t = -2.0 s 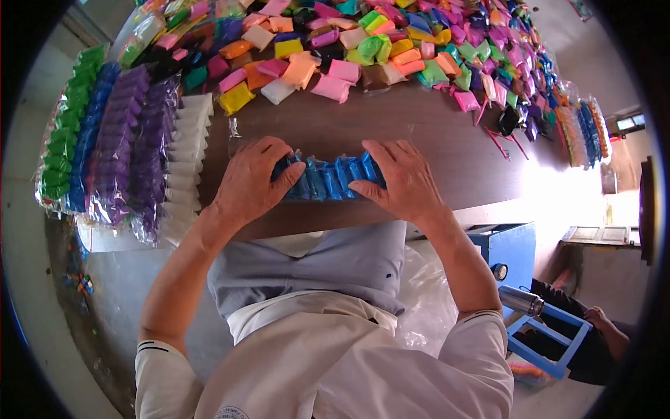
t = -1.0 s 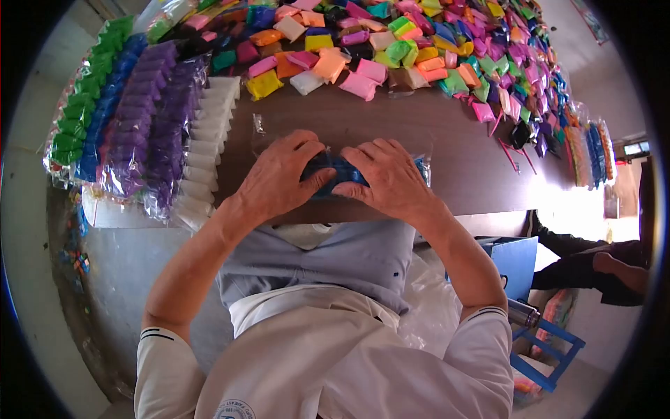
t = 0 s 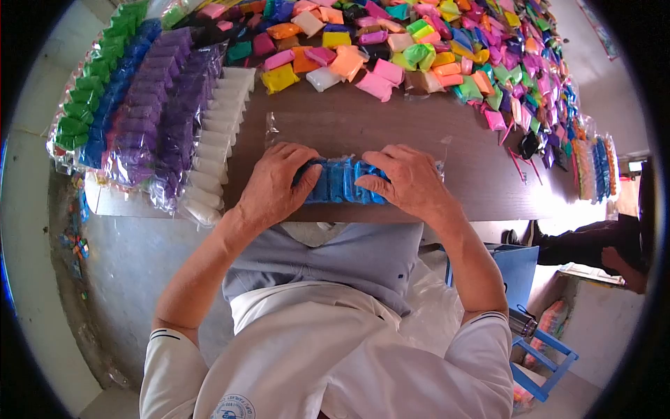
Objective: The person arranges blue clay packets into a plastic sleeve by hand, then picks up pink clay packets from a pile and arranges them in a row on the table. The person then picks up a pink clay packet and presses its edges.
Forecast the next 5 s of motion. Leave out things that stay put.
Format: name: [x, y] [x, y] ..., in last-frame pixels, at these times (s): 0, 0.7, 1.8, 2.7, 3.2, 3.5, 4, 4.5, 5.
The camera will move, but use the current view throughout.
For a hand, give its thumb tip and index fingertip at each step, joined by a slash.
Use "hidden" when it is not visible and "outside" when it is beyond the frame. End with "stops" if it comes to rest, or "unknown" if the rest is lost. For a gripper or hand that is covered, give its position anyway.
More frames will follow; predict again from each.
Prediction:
clear plastic sleeve of blue clay packets: [351, 180] [354, 184] [363, 183] [359, 184] [354, 187] [354, 187] [365, 189] [363, 187] [356, 189]
left hand: [317, 170]/[313, 158] [328, 170]/[327, 161] [329, 164]/[325, 157] [337, 174]/[335, 161] [334, 173]/[334, 162] [334, 173]/[333, 163] [327, 179]/[327, 165] stops
right hand: [358, 183]/[370, 159] [363, 169]/[366, 153] [425, 183]/[421, 164] [390, 202]/[379, 166] [372, 209]/[359, 161] [355, 207]/[351, 161] [457, 139]/[445, 123] [425, 205]/[428, 168] [406, 201]/[412, 158]

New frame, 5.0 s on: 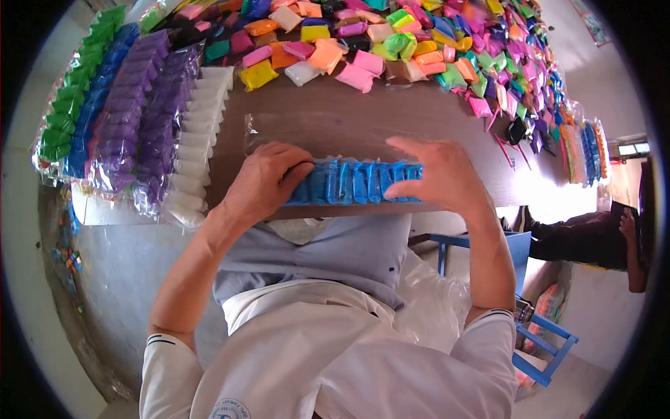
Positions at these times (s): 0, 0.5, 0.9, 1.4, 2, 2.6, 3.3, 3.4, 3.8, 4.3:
clear plastic sleeve of blue clay packets: [339, 182] [337, 184] [339, 183] [336, 183] [362, 167] [362, 169] [362, 168] [360, 167] [359, 168] [361, 172]
left hand: [307, 169]/[307, 162] [309, 170]/[309, 160] [309, 168]/[308, 162] [317, 171]/[315, 158] [334, 163]/[329, 151] [328, 161]/[327, 158] [332, 169]/[334, 163] [330, 170]/[331, 164] [331, 166]/[330, 162] [312, 160]/[315, 152]
right hand: [392, 192]/[395, 147] [353, 195]/[362, 154] [350, 192]/[361, 162] [344, 134]/[352, 125] [348, 137]/[352, 139] [343, 166]/[345, 163] [350, 164]/[347, 155] [350, 162]/[349, 156] [350, 157]/[353, 157] [348, 156]/[350, 149]

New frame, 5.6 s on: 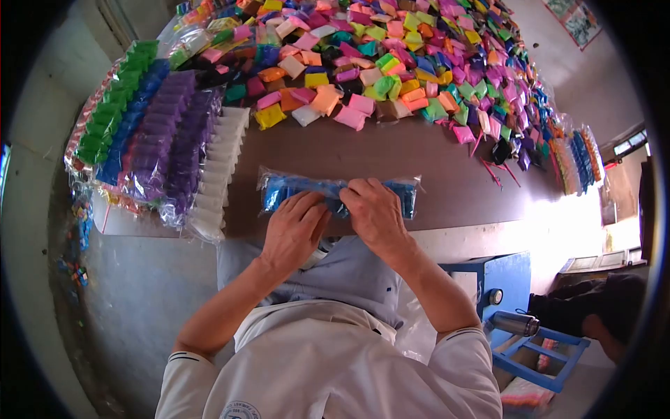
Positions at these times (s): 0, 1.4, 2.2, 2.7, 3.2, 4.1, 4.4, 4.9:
clear plastic sleeve of blue clay packets: [339, 197] [320, 198] [339, 201] stops
left hand: [325, 216]/[324, 208] [330, 207]/[337, 188] [330, 208]/[334, 194] [329, 206]/[331, 197] [332, 202]/[333, 195] [330, 203]/[329, 196] [331, 207]/[329, 198] [300, 197]/[296, 189]
right hand: [353, 203]/[347, 198] [218, 73]/[200, 41] [420, 173]/[419, 192] [417, 190]/[417, 196] [415, 193]/[417, 190] [392, 192]/[403, 186] [390, 198]/[401, 179] [326, 228]/[326, 186]

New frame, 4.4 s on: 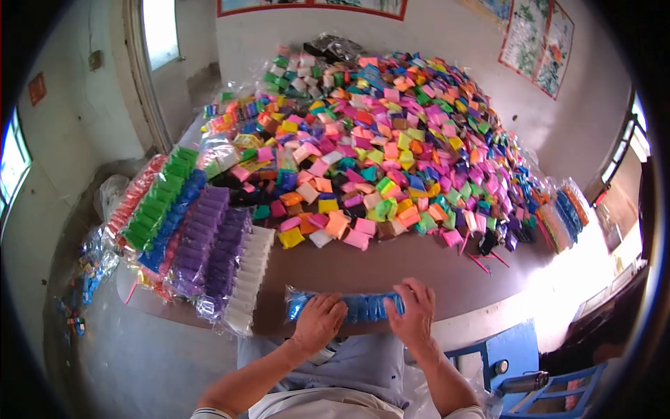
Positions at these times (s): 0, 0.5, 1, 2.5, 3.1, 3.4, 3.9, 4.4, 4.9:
clear plastic sleeve of blue clay packets: [350, 308] [352, 309] [352, 305] [371, 287] [373, 288] [373, 288] [378, 288] [376, 289] [372, 289]
left hand: [343, 312]/[342, 305] [321, 306]/[317, 299] [296, 297]/[287, 296] [321, 269]/[313, 284] [320, 282]/[312, 291] [317, 286]/[309, 291] [341, 282]/[333, 283] [335, 284]/[330, 285] [328, 288]/[324, 288]
right hand: [390, 303]/[397, 288] [339, 328]/[340, 297] [343, 324]/[340, 297] [367, 302]/[364, 278] [366, 302]/[366, 278] [367, 303]/[366, 279] [367, 302]/[366, 278] [397, 300]/[408, 270] [396, 302]/[408, 269]

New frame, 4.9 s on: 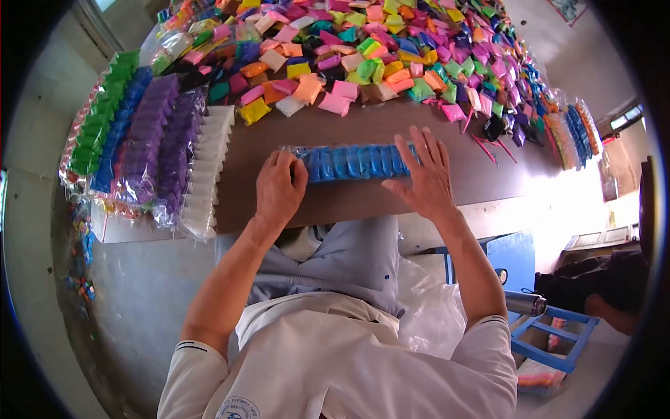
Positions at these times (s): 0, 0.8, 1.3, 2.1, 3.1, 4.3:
clear plastic sleeve of blue clay packets: [354, 162] [362, 162] [360, 161] [347, 160] [331, 154] [336, 159]
left hand: [298, 164]/[293, 164] [298, 166]/[294, 167] [298, 165]/[295, 167] [275, 159]/[274, 166] [257, 173]/[254, 164] [271, 181]/[266, 171]
right hand: [386, 181]/[400, 137] [341, 191]/[347, 149] [376, 182]/[394, 140] [375, 184]/[375, 140] [292, 178]/[292, 135] [282, 173]/[284, 146]

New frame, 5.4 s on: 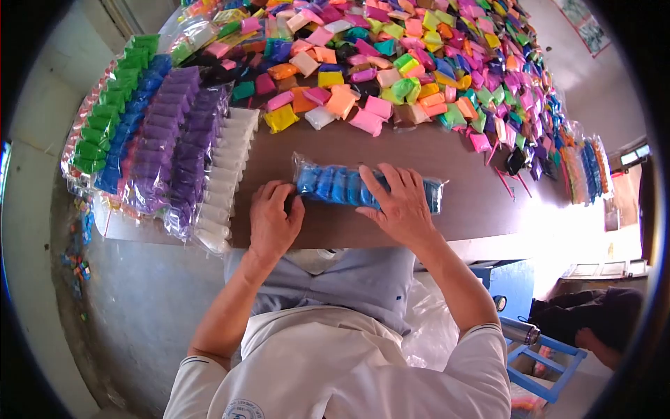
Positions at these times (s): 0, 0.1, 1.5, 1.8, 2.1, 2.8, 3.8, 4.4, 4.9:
clear plastic sleeve of blue clay packets: [368, 189] [369, 188] [369, 180] [368, 178] [331, 149] [202, 134] [192, 137] stops
pink clay packet: [366, 123] [366, 123] [366, 123] [366, 123] [366, 123] [366, 123] [366, 123] [368, 120] [329, 158]
left hand: [297, 199]/[293, 191] [296, 198]/[292, 192] [280, 193]/[282, 200] [282, 195]/[282, 199] [296, 205]/[292, 208] [300, 208]/[295, 213] [310, 191]/[297, 206] [359, 172]/[345, 185] [290, 184]/[279, 201]
right hand: [363, 212]/[365, 169] [363, 210]/[367, 167] [350, 207]/[346, 153] [365, 206]/[348, 161] [311, 143]/[320, 96] [196, 128]/[226, 94] [417, 159]/[419, 154] [362, 129]/[372, 114] [381, 115]/[384, 104]

